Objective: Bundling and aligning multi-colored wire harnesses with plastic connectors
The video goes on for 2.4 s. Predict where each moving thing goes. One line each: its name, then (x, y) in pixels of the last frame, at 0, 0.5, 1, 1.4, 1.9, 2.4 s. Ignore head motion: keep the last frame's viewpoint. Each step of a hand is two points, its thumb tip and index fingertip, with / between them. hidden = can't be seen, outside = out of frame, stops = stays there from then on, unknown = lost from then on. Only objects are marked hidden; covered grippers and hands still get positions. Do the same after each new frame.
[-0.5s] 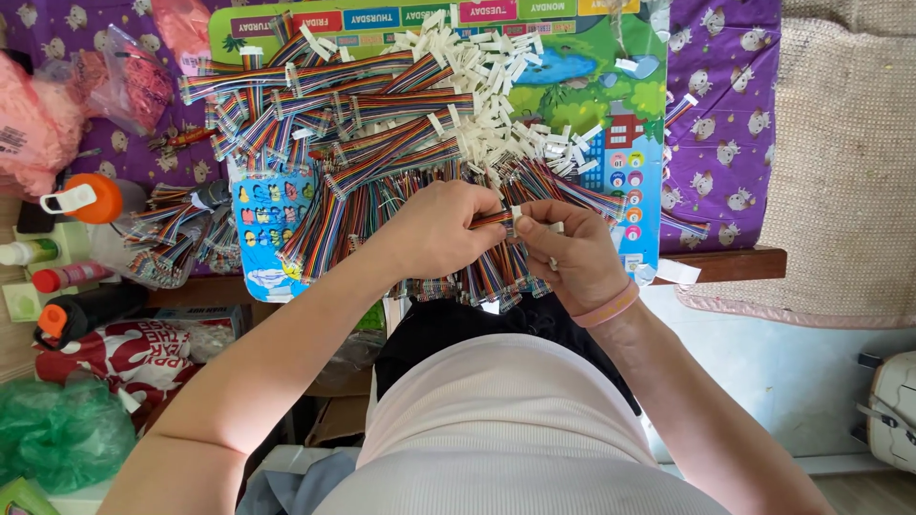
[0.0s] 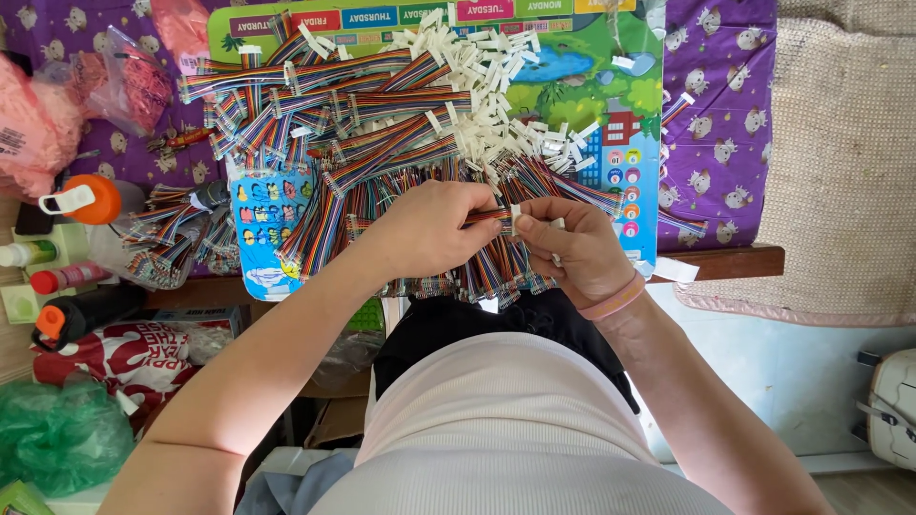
multi-colored wire harness with white connector: (490, 216) (492, 217) (493, 223) (501, 226) (499, 218) (426, 147)
left hand: (494, 218)/(494, 233) (496, 221)/(487, 236) (493, 224)/(492, 242) (491, 224)/(482, 244) (498, 219)/(490, 234) (453, 158)/(449, 123)
right hand: (518, 220)/(512, 221) (515, 220)/(510, 219) (511, 227)/(508, 227) (519, 232)/(513, 233) (518, 224)/(511, 224) (602, 221)/(613, 213)

